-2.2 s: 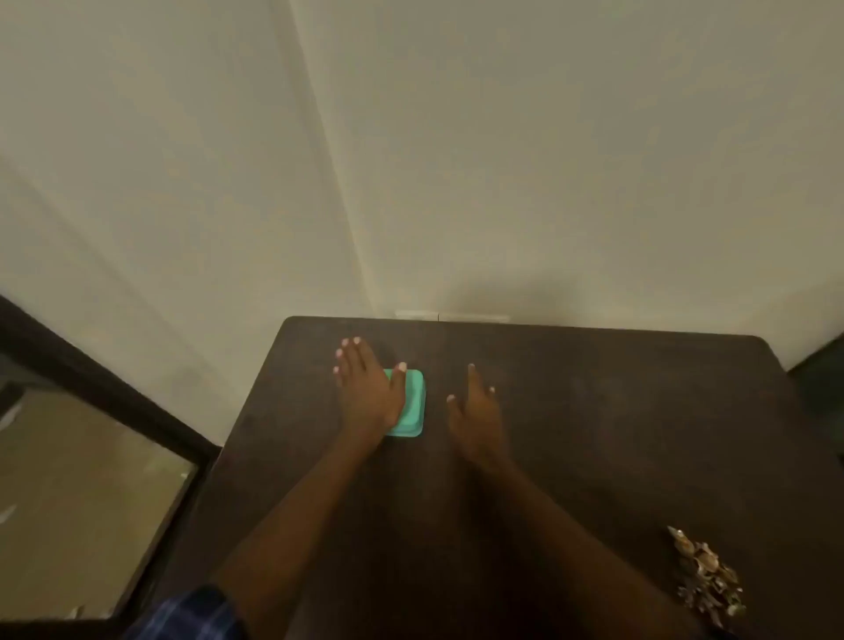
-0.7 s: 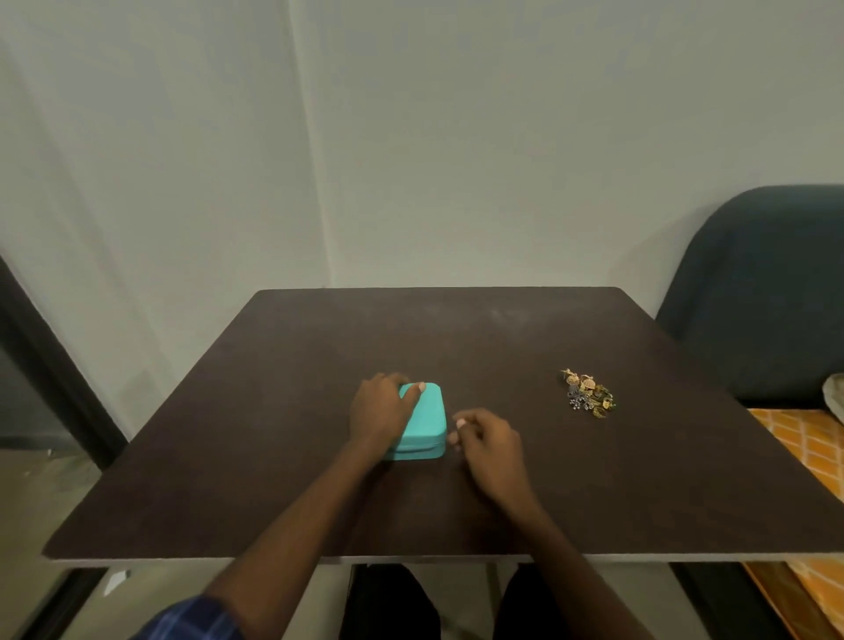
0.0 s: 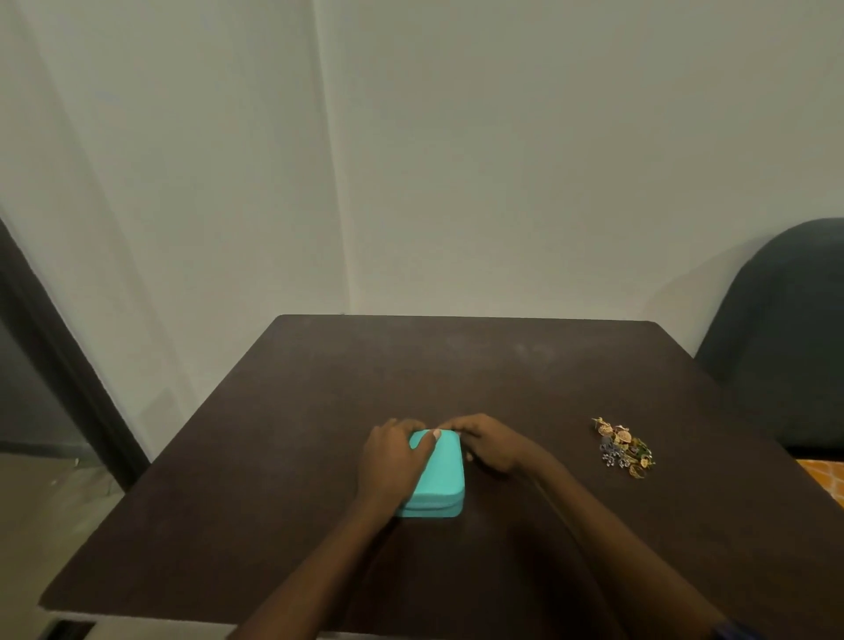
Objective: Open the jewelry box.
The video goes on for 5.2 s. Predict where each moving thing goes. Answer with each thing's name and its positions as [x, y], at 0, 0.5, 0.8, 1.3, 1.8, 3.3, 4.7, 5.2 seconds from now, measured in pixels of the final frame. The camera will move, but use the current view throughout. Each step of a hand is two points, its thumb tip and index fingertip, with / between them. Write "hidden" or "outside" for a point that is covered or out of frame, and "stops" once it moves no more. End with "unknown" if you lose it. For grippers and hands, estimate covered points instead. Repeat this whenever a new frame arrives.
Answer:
left hand: [432, 426]/[423, 422] [437, 427]/[427, 427] [436, 427]/[425, 425] [433, 428]/[424, 425] [434, 428]/[424, 424] [401, 512]/[382, 494] [407, 524]/[399, 431] [398, 435]/[403, 415]
right hand: [460, 434]/[437, 438] [455, 431]/[444, 437] [455, 434]/[434, 433] [448, 430]/[441, 437] [451, 433]/[441, 435] [417, 507]/[423, 439] [421, 510]/[457, 422] [425, 503]/[460, 421]

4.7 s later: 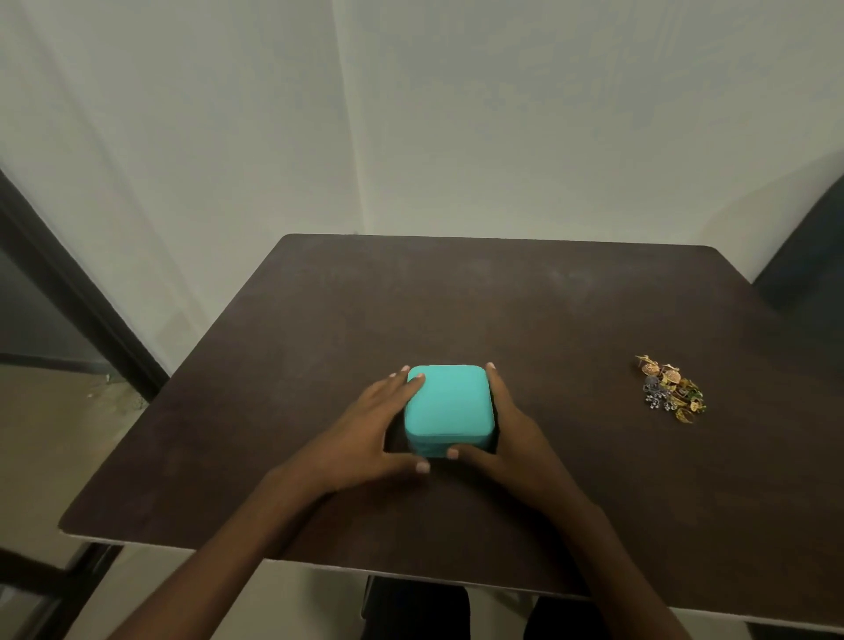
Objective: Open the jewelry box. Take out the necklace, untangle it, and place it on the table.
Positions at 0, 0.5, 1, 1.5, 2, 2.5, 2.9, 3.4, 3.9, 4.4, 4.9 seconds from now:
turquoise jewelry box: [450, 409] [448, 407] [448, 386] stops
thin silver chain necklace: hidden hidden [445, 344] [445, 344] [445, 344] [444, 332] [444, 315] [469, 299] [537, 347] [569, 375] [595, 396]
left hand: [429, 467]/[421, 369] [421, 375]/[425, 351] [415, 303]/[433, 338] [429, 348]/[396, 308] [421, 358]/[410, 312] [417, 362]/[405, 314] [418, 362]/[404, 317] [419, 363]/[405, 317] [424, 369]/[406, 324] [529, 358]/[539, 329] [548, 365]/[561, 363]
right hand: [445, 452]/[486, 360] [449, 446]/[489, 358] [450, 444]/[476, 366] [453, 433]/[471, 372] [444, 346]/[459, 352] [461, 341]/[467, 353] [456, 299]/[465, 308] [478, 269]/[475, 284] [547, 312]/[534, 326] [561, 331]/[553, 349] [599, 357]/[581, 342]

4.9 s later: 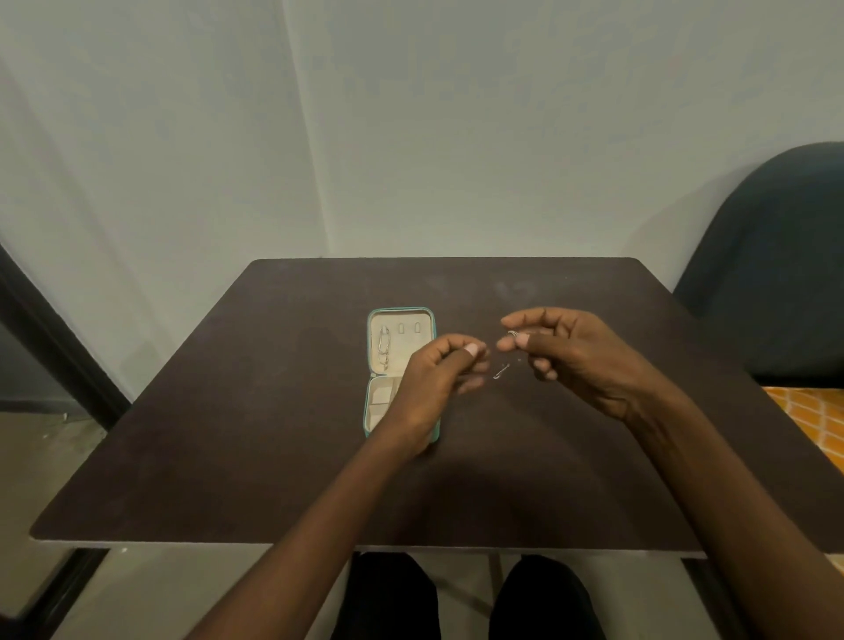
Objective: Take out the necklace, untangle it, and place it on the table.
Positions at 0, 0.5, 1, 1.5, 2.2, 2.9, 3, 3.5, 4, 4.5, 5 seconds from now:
thin silver chain necklace: [504, 363] [501, 356] [493, 359] [495, 353] [512, 390] [489, 412] [487, 410] [491, 406] [495, 413] [498, 413] [489, 410]
left hand: [477, 349]/[488, 346] [494, 351]/[510, 347] [449, 345]/[457, 331] [455, 363]/[467, 365] [467, 412]/[472, 404] [459, 431]/[469, 429] [452, 431]/[462, 428] [439, 412]/[433, 404] [456, 450]/[445, 446] [491, 455]/[493, 451] [474, 455]/[486, 455]
right hand: [514, 338]/[500, 328] [526, 331]/[510, 319] [531, 349]/[524, 337] [549, 320]/[540, 314] [557, 332]/[551, 314] [512, 349]/[496, 352] [511, 348]/[497, 346] [530, 370]/[511, 357] [524, 365]/[532, 364] [506, 368]/[510, 370] [501, 360]/[513, 358]

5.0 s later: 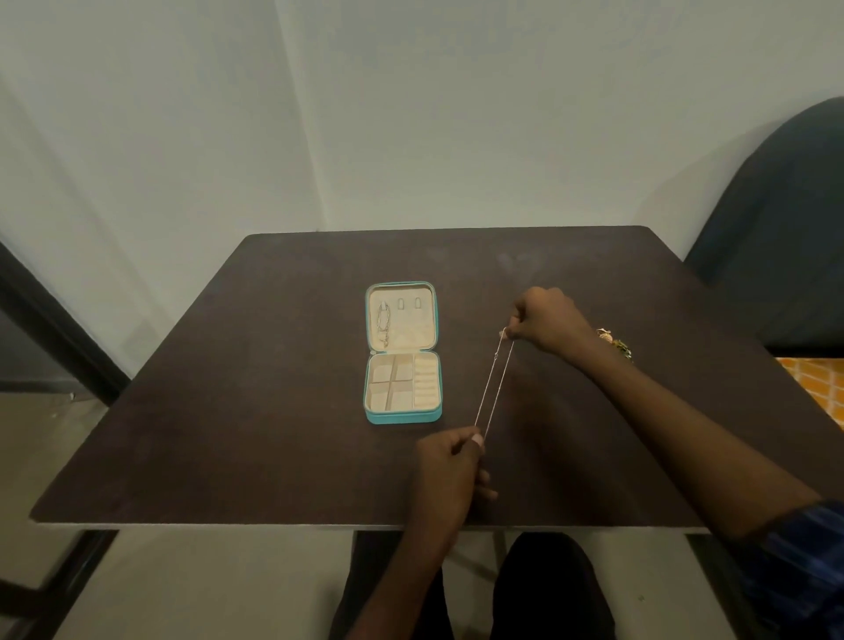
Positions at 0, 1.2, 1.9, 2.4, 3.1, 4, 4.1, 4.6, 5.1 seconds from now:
thin silver chain necklace: [493, 388] [508, 383] [502, 400] [488, 393] [485, 393] [480, 400] stops
left hand: [478, 434]/[490, 434] [504, 435]/[502, 457] [530, 486]/[530, 482] [538, 475]/[523, 473] [526, 481]/[519, 476] [385, 348]/[381, 333] [386, 341]/[374, 319] [405, 359]/[376, 347] [404, 358]/[376, 346]
right hand: [505, 336]/[518, 334] [524, 313]/[531, 316] [494, 341]/[502, 332] [485, 337]/[490, 334] [478, 330]/[489, 328] [403, 293]/[414, 298] [395, 297]/[405, 302] [385, 301]/[398, 302] [392, 340]/[401, 325]

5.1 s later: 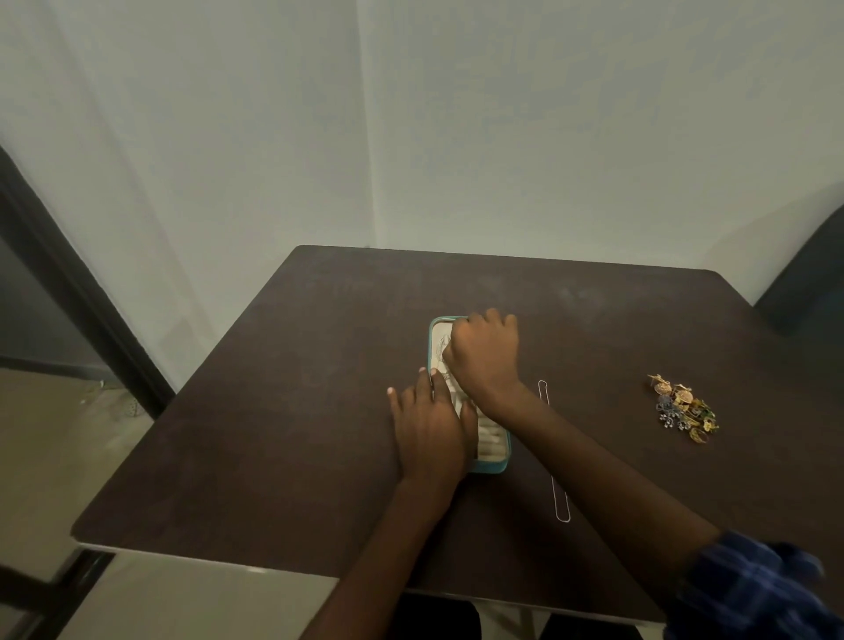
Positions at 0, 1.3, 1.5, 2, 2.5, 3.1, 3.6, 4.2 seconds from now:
turquoise jewelry box: [468, 396] [465, 397] [464, 396] [463, 395] [468, 398] [483, 407] [504, 409] [504, 409]
thin silver chain necklace: [446, 352] [444, 362] [452, 353] [448, 314] [473, 296] [533, 342] [563, 353] [575, 356]
left hand: [469, 399]/[434, 380] [469, 403]/[435, 383] [469, 401]/[432, 383] [467, 401]/[435, 387] [461, 393]/[439, 379] [457, 396]/[449, 385] [472, 392]/[464, 376] [582, 391]/[587, 389]
right hand: [453, 376]/[467, 362] [448, 337]/[462, 330] [457, 323]/[467, 332] [456, 293]/[464, 313] [488, 276]/[476, 290] [536, 281]/[534, 298] [556, 286]/[558, 302] [582, 293]/[583, 304]

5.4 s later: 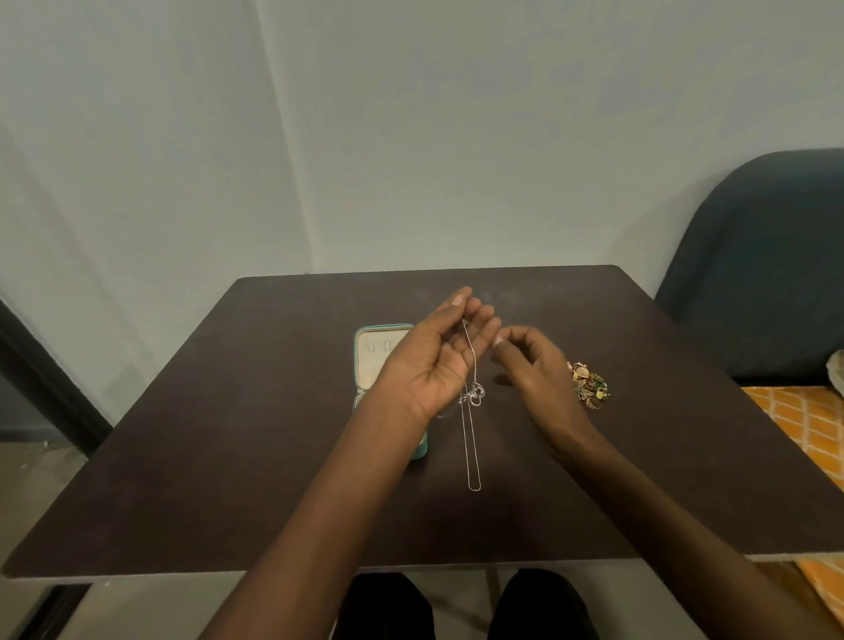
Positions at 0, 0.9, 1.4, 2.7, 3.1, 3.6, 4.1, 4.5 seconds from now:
thin silver chain necklace: [472, 376] [491, 358] [496, 394] [480, 370] [480, 355] [497, 372] [497, 361] [500, 370]
left hand: [472, 303]/[480, 294] [470, 350]/[475, 342] [480, 343]/[482, 347] [467, 345]/[475, 350] [467, 344]/[474, 331] [479, 348]/[494, 338] [479, 348]/[483, 339] [478, 363]/[486, 378]
right hand: [492, 341]/[487, 341] [501, 341]/[488, 343] [491, 349]/[485, 345] [495, 366]/[486, 376] [483, 366]/[481, 356] [513, 342]/[510, 340] [527, 331]/[522, 333] [543, 324]/[541, 326]

